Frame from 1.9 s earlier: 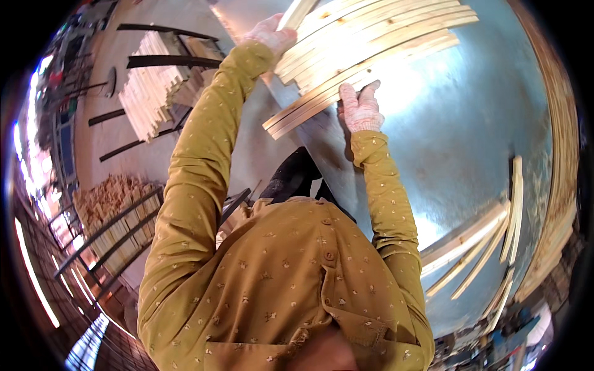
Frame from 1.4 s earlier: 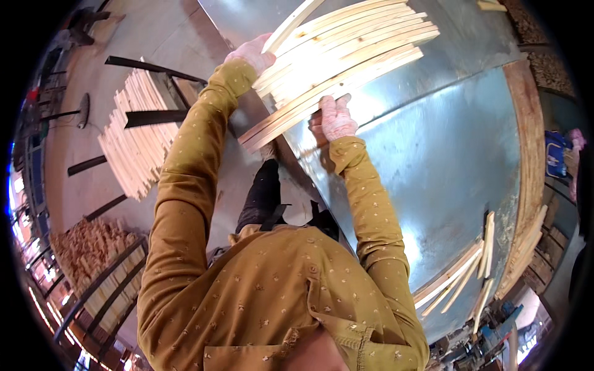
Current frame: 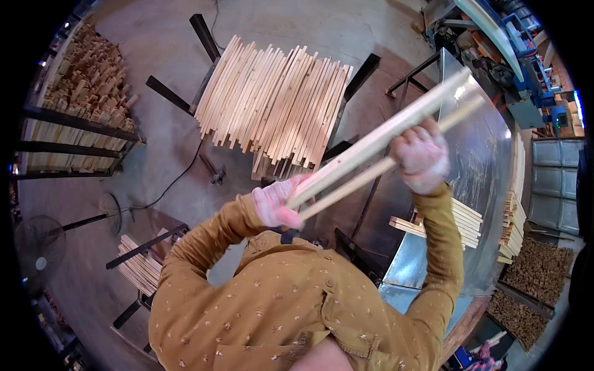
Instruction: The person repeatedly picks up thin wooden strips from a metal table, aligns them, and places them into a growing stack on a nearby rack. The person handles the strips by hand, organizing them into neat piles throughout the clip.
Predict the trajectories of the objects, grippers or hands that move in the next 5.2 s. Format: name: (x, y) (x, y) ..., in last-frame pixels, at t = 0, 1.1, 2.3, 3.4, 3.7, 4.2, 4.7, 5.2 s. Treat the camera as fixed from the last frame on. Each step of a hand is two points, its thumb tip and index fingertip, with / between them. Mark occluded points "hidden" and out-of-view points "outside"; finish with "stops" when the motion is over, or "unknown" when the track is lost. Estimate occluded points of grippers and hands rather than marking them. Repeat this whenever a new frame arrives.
bundle of long wooden strips: hidden hidden (389, 332) (370, 354) (365, 345) (379, 339) (377, 364) outside
left hand: (301, 225)/(317, 179) (260, 124)/(251, 121) (371, 338)/(384, 325) (353, 362)/(358, 355) (350, 354)/(353, 347) (363, 348)/(367, 341) (373, 369)/(373, 363) outside/(369, 370)
right hand: (402, 145)/(401, 141) (331, 220)/(329, 208) (351, 363)/(354, 362) outside outside outside (390, 369)/(397, 370) outside

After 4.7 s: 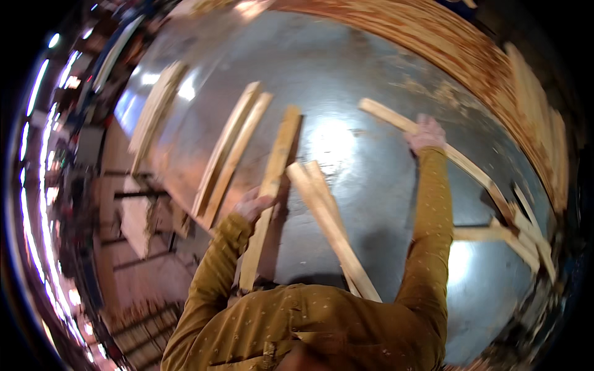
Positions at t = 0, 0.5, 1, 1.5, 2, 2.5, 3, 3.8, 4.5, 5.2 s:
bundle of long wooden strips: (272, 185) (277, 206) (224, 199) (190, 165) (182, 175) (182, 175) (182, 175) (186, 149) (179, 166) (179, 166)
curved wooden strip: (429, 141) (288, 177) hidden hidden hidden hidden hidden hidden hidden hidden
tan wooden strip: (332, 227) (332, 227) (327, 254) (268, 218) (250, 211) (250, 211) (250, 211) (224, 161) (239, 156) (239, 156)
thin wooden strip: (332, 213) (340, 215) (346, 217) (317, 180) (336, 182) (303, 180) (229, 202) (201, 140) hidden hidden
pale wooden strip: hidden hidden hidden (310, 177) (327, 185) (343, 183) (328, 177) (328, 177) (371, 173) (468, 130)
left hand: (271, 198)/(275, 191) (264, 199)/(292, 203) (229, 199)/(228, 177) (192, 182)/(183, 167) (244, 221)/(241, 193) (281, 248)/(279, 235) (210, 209)/(204, 187) (191, 176)/(182, 159) (218, 205)/(202, 173) (230, 216)/(216, 187)
right hand: (408, 133)/(422, 115) (276, 218)/(262, 208) (329, 271)/(348, 252) (293, 198)/(292, 197) (322, 196)/(315, 189) (324, 211)/(342, 208) (246, 214)/(233, 194) (200, 160)/(211, 148) (336, 218)/(365, 217) (239, 208)/(243, 200)

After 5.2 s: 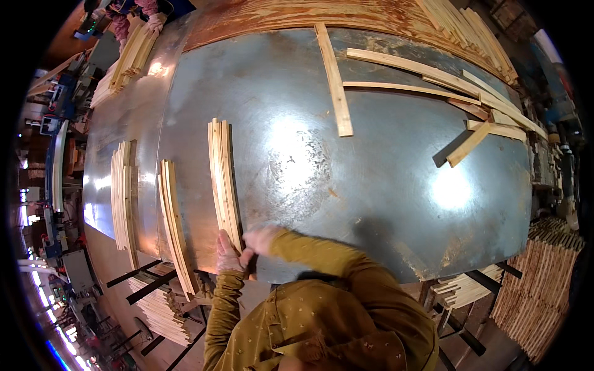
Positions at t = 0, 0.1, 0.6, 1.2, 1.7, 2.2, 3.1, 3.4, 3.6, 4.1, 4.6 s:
wooden strip with splintered end: (334, 79) (334, 79) (282, 53) (273, 133) (413, 166) (436, 227) (465, 310) (472, 292) (475, 289) hidden hidden
long curved wooden strip: (408, 88) (408, 88) (408, 88) (408, 88) (408, 88) (408, 88) (408, 88) (408, 88) (408, 88) (408, 88) (396, 112)
left hand: (248, 250)/(221, 230) (247, 253)/(220, 234) (242, 256)/(217, 236) (237, 250)/(215, 231) (230, 245)/(207, 224) (429, 193)/(442, 155) (405, 250)/(413, 230) (412, 253)/(416, 233) (416, 264)/(421, 246) (377, 191)/(365, 165) (332, 155)/(322, 143)
right hand: (253, 237)/(252, 228) (280, 184)/(284, 173) (235, 121)/(241, 101) (316, 209)/(319, 190) (381, 250)/(397, 237) (411, 289)/(424, 288) (444, 313)/(445, 317) (452, 298)/(451, 301) (451, 299)/(449, 299) (479, 285)/(487, 277) (438, 164)/(441, 149)

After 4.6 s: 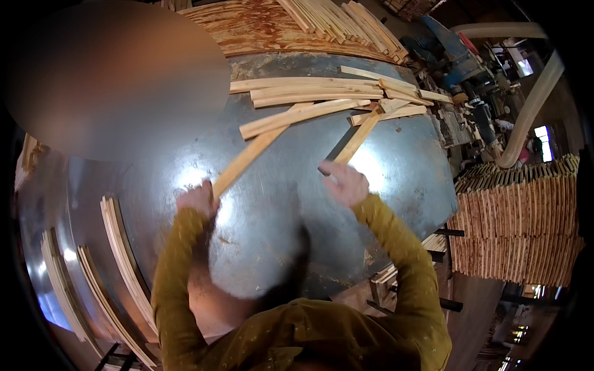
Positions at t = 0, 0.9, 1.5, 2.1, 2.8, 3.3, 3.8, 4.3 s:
long curved wooden strip: (252, 150) (161, 242) (132, 241) (138, 268) (138, 268) hidden hidden hidden
long pale wooden strip: (306, 115) (303, 249) (316, 252) (242, 244) (180, 240) (139, 271) hidden hidden
knotty wooden strip: hidden (302, 268) (258, 278) (217, 284) (265, 269) (219, 299) hidden hidden
flat wooden strip: hidden hidden hidden hidden (247, 307) (247, 307) (249, 228) (204, 252)
left hand: (217, 201)/(205, 191) (202, 301)/(194, 309) (166, 301)/(138, 303) (239, 287)/(224, 272) (208, 303)/(193, 292) (211, 303)/(183, 287) (138, 165)/(134, 162) (227, 266)/(235, 259)
right hand: (326, 180)/(325, 164) (290, 258)/(293, 247) (314, 233)/(340, 212) (249, 254)/(269, 225) (283, 254)/(299, 230) (267, 241)/(273, 216) (250, 241)/(271, 212) (238, 217)/(233, 196)

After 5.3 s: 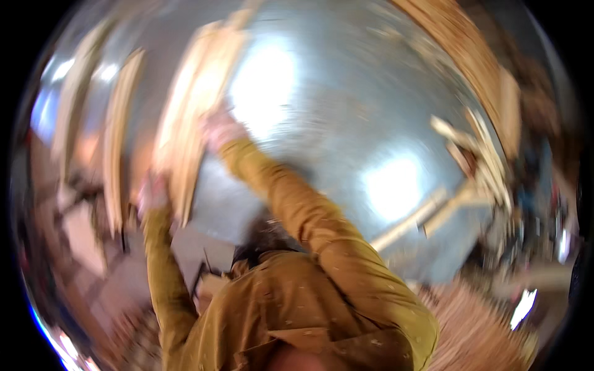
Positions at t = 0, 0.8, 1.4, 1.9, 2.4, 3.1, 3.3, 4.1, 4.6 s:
flat wooden strip: (408, 221) (388, 167) (272, 130) (249, 154) (191, 160) hidden hidden hidden hidden
thin curved wooden strip: hidden (482, 138) (433, 108) (361, 174) (317, 159) (255, 113) (165, 110) (184, 130) hidden
wooden strip with dark edge: hidden hidden hidden hidden hidden hidden hidden (211, 135) (165, 187)
left hand: (160, 176)/(148, 169) (374, 185)/(361, 180) (271, 165)/(257, 159) (245, 160)/(237, 155) (276, 214)/(254, 187) (225, 199)/(250, 189) (161, 196)/(147, 187) (187, 239)/(191, 233) (122, 278)/(119, 238)
right hand: (204, 123)/(211, 112) (415, 165)/(432, 153) (446, 121)/(445, 106) (362, 189)/(348, 160) (313, 175)/(307, 146) (268, 151)/(256, 144) (280, 121)/(281, 114) (223, 44)/(236, 24) (275, 57)/(289, 33)

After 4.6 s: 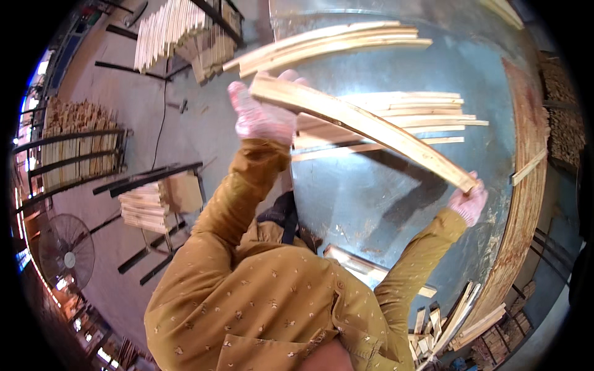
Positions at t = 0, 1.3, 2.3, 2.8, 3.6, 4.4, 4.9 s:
bundle of long wooden strips: (325, 42) (325, 42) (325, 42) (325, 42) (325, 42) (332, 46) (178, 54)
pale wooden strip: (376, 271) (373, 260) (399, 251) (412, 190) (386, 67) hidden hidden
curved tan wooden strip: hidden hidden (389, 297) (409, 236) (391, 146) (391, 146) hidden
left hand: (225, 86)/(275, 70) (374, 188)/(390, 155) (419, 267)/(415, 282) (396, 231)/(399, 211) (339, 78)/(335, 60) (321, 64)/(319, 45) (196, 74)/(240, 66)
right hand: (471, 187)/(483, 185) (413, 260)/(420, 280) (343, 302)/(359, 295) (385, 251)/(394, 245) (363, 190)/(370, 186) (355, 200)/(365, 196) (280, 151)/(259, 136)

